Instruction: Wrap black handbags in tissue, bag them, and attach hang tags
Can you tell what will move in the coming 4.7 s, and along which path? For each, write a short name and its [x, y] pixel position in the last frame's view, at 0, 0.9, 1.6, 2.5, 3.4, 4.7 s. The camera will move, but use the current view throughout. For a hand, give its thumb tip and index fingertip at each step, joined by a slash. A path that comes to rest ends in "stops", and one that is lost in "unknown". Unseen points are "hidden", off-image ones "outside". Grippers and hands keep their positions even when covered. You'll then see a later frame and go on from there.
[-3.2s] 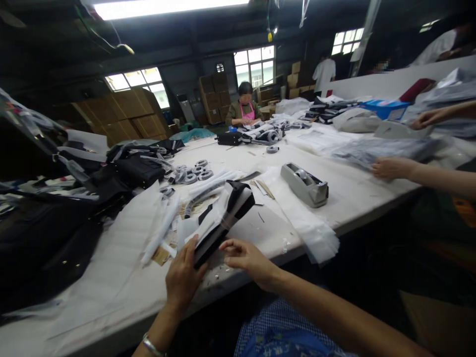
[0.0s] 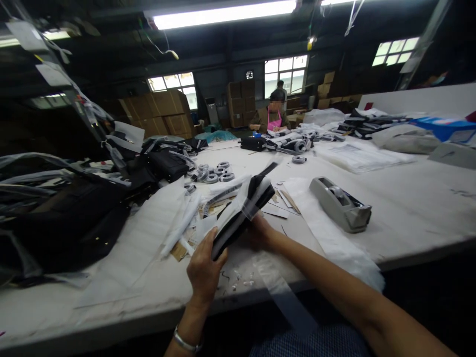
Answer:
black handbag wrapped in tissue: [239, 212] [254, 237] [254, 235] [263, 236] [266, 236] [258, 230]
translucent wrapping strip: [283, 293] [283, 299] [283, 303] [283, 303] [281, 316] [259, 245]
left hand: [220, 245]/[214, 228] [246, 265]/[256, 250] [247, 263]/[255, 249] [257, 270]/[256, 251] [253, 267]/[255, 250] [256, 268]/[254, 245]
right hand: [243, 223]/[236, 221] [240, 208]/[240, 204] [240, 203]/[237, 183] [289, 264]/[273, 261] [293, 307]/[274, 307] [256, 237]/[259, 240]

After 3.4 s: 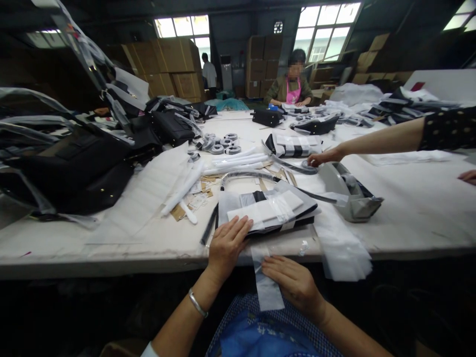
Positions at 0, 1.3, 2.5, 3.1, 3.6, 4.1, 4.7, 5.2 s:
black handbag wrapped in tissue: [264, 211] [257, 204] [261, 207] [263, 208] [261, 208] [259, 208] stops
translucent wrapping strip: [266, 280] [255, 218] [251, 211] [255, 212] [254, 211] [251, 210] [247, 213] [245, 212]
piece of clear tape: hidden hidden hidden hidden [377, 220] [385, 221] [244, 204] [247, 205]
right hand: [278, 275]/[261, 272] [254, 211]/[257, 214] [367, 181]/[368, 188] [403, 176]/[389, 183] [381, 214]/[379, 218] [398, 228]/[383, 226] [250, 208]/[254, 207] [245, 207]/[252, 196]

